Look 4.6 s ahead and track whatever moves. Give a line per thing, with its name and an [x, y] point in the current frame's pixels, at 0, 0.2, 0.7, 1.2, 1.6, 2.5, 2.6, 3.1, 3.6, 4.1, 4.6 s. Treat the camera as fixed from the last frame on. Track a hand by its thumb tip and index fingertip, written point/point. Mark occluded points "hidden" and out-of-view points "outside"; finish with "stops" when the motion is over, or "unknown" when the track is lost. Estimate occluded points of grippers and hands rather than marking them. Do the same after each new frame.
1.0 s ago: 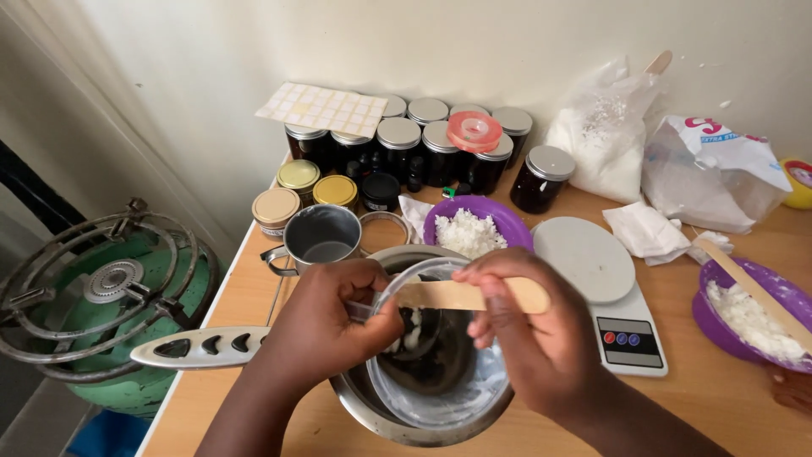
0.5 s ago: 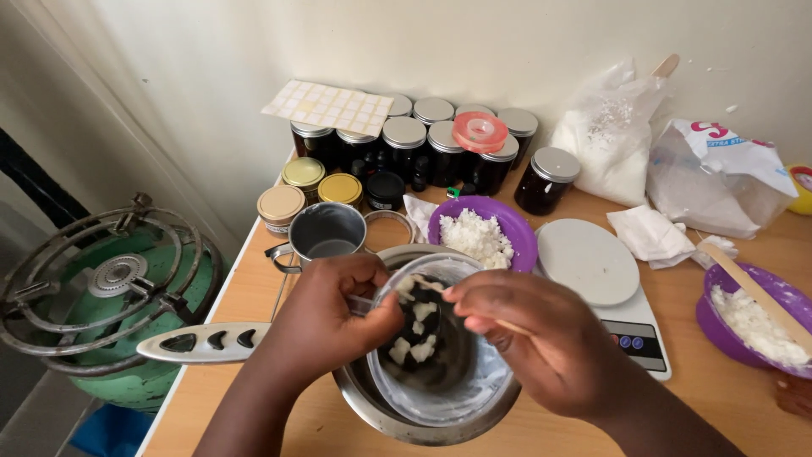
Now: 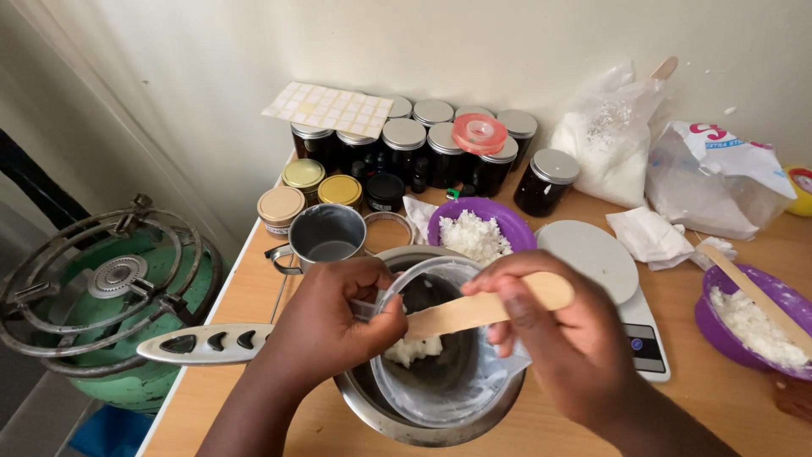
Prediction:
clear plastic measuring jug: [443, 343] [443, 341] [437, 340] [438, 338] [440, 342] [438, 337] [437, 333] [431, 317] [426, 322] [431, 323] [431, 327]
wooden stirring stick: [480, 308] [455, 317] [480, 309] [496, 307] [466, 303] [443, 325] [473, 311] [467, 319] [463, 314] [464, 316] [484, 304]
left hand: [399, 306]/[378, 314] [400, 304]/[379, 314] [391, 301]/[377, 311] [392, 299]/[380, 311] [395, 303]/[378, 312] [394, 295]/[378, 308] [393, 290]/[377, 305] [381, 279]/[369, 300] [381, 281]/[370, 303] stops
right hand: [502, 290]/[477, 292] [468, 302]/[448, 309] [493, 310]/[473, 299] [516, 305]/[493, 294] [489, 301]/[464, 289] [464, 340]/[441, 329] [490, 311]/[467, 300] [470, 300]/[456, 306] [459, 321]/[438, 310] [486, 296]/[459, 302] [499, 298]/[480, 290]

